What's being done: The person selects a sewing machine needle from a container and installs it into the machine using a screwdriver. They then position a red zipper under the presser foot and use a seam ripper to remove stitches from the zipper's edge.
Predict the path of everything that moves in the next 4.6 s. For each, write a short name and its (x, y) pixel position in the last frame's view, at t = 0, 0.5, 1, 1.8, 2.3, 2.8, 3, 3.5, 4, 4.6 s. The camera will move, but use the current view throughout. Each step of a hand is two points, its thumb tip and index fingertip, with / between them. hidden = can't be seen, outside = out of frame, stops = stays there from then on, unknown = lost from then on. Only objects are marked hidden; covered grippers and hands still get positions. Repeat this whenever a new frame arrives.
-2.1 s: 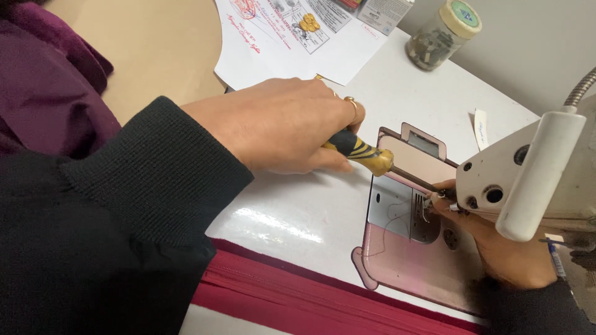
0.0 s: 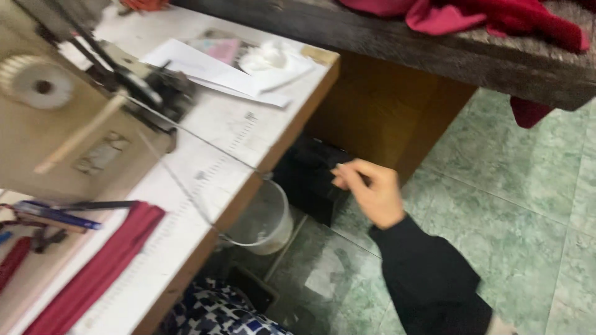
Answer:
right hand: (342, 166)/(335, 175) (309, 156)/(309, 126) (301, 150)/(299, 117) (305, 144)/(299, 117) (301, 140)/(296, 117) (301, 139)/(293, 118) (305, 141)/(297, 119) (120, 322)/(128, 323) outside outside

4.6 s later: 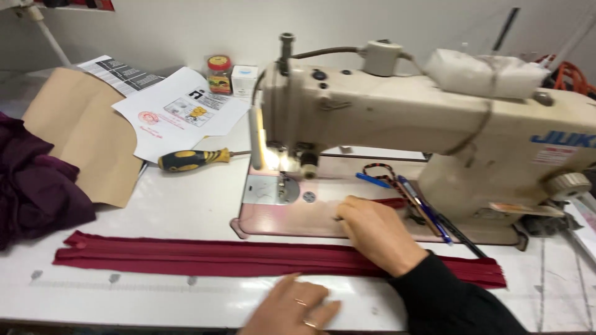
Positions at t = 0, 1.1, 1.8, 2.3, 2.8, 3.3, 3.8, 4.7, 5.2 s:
yellow and black screwdriver: (200, 158) (206, 146) (205, 147) (196, 153) stops
long red zipper: (275, 260) (275, 260) (275, 260) (275, 260) (275, 260) (275, 260) (275, 260) (328, 265) (311, 260)
left hand: (325, 323)/(335, 303) (194, 161)/(210, 139) (203, 166)/(204, 142) (198, 166)/(203, 150) unknown
right hand: (344, 225)/(344, 225) (278, 221)/(268, 206) (320, 190)/(321, 186) (427, 235)/(420, 238) (432, 252)/(431, 255) (342, 266)/(341, 260) (368, 269)/(366, 252) (400, 184)/(391, 183) (372, 188)/(362, 181)

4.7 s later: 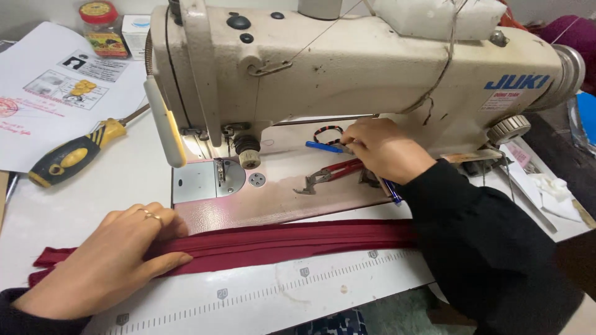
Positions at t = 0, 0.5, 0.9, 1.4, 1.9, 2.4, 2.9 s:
long red zipper: (289, 241) (272, 241) (278, 240) (300, 236) (303, 228) (276, 223) (271, 219)
blue seam ripper: (325, 147) (314, 145) (327, 146) (335, 168) (333, 180) (284, 199) (289, 222)
left hand: (189, 258)/(178, 244) (132, 242)/(125, 229) (126, 268)/(108, 254) (125, 240)/(101, 236) (141, 203)/(117, 197) (135, 203)/(108, 204) (121, 204)/(103, 214)
right hand: (352, 141)/(342, 142) (323, 149)/(311, 143) (328, 152)/(334, 149) (346, 174)/(357, 174) (328, 203)/(323, 202) (266, 207)/(256, 195) (279, 220)/(269, 214)

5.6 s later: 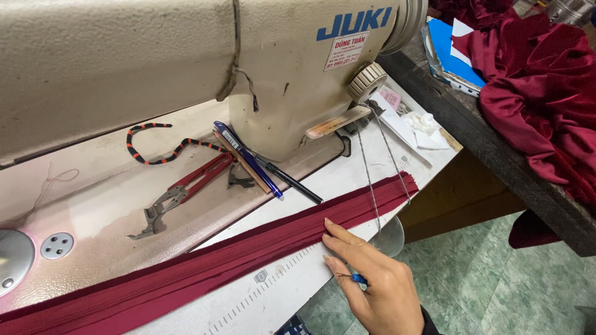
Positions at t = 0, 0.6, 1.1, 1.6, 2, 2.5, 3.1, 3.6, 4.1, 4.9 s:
long red zipper: (214, 265) (189, 270) outside outside outside outside outside outside outside outside
blue seam ripper: (359, 278) outside outside outside outside outside outside outside outside outside
right hand: (327, 261)/(322, 238) outside/(111, 324) outside outside outside outside outside outside outside outside

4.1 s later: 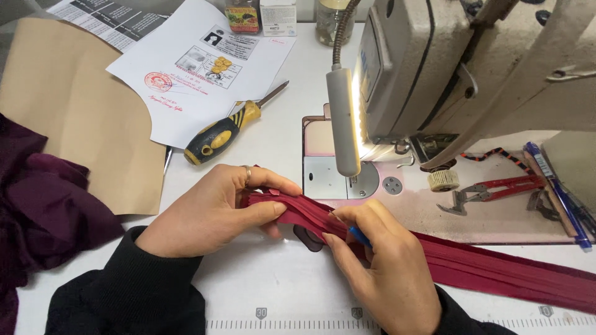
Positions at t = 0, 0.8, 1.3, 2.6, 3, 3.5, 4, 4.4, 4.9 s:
long red zipper: (435, 261) (429, 256) (428, 256) (423, 249) (428, 253) (427, 251) (427, 250) (427, 247) (436, 248)
blue seam ripper: (358, 234) (335, 221) (330, 220) (314, 219) (320, 213) (320, 214) (321, 215) (341, 226) (367, 224)
left hand: (282, 207)/(303, 198) (287, 212)/(309, 190) (293, 213)/(301, 196) (297, 206)/(304, 174) (297, 197)/(302, 178) (295, 200)/(301, 173) (297, 199)/(301, 175) (296, 200)/(302, 169) (297, 204)/(308, 177)
right hand: (330, 236)/(332, 222) (334, 227)/(317, 211) (329, 227)/(312, 208) (319, 224)/(302, 199) (323, 218)/(307, 194) (323, 220)/(308, 194) (323, 219)/(310, 195) (327, 219)/(318, 193) (325, 215)/(331, 210)

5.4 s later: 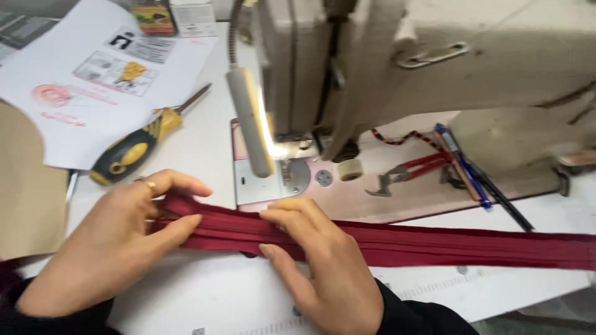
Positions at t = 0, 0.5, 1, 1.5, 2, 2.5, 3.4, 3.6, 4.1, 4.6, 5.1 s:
long red zipper: (377, 244) (358, 243) (400, 244) (405, 246) (408, 245) (414, 242) (410, 246) (410, 245) (404, 247) (406, 249) (414, 248)
blue seam ripper: (417, 255) (534, 287) (469, 291) (451, 265) hidden hidden hidden hidden hidden (463, 263) (467, 253)
right hand: (268, 244)/(263, 215) (491, 266)/(477, 250) (455, 285)/(448, 273) (438, 262)/(436, 246) (445, 244)/(442, 240) (465, 238)/(455, 231) (438, 272)/(434, 260) (440, 275)/(435, 265) (428, 266)/(425, 260) (439, 253)/(438, 235) (442, 243)/(440, 242)

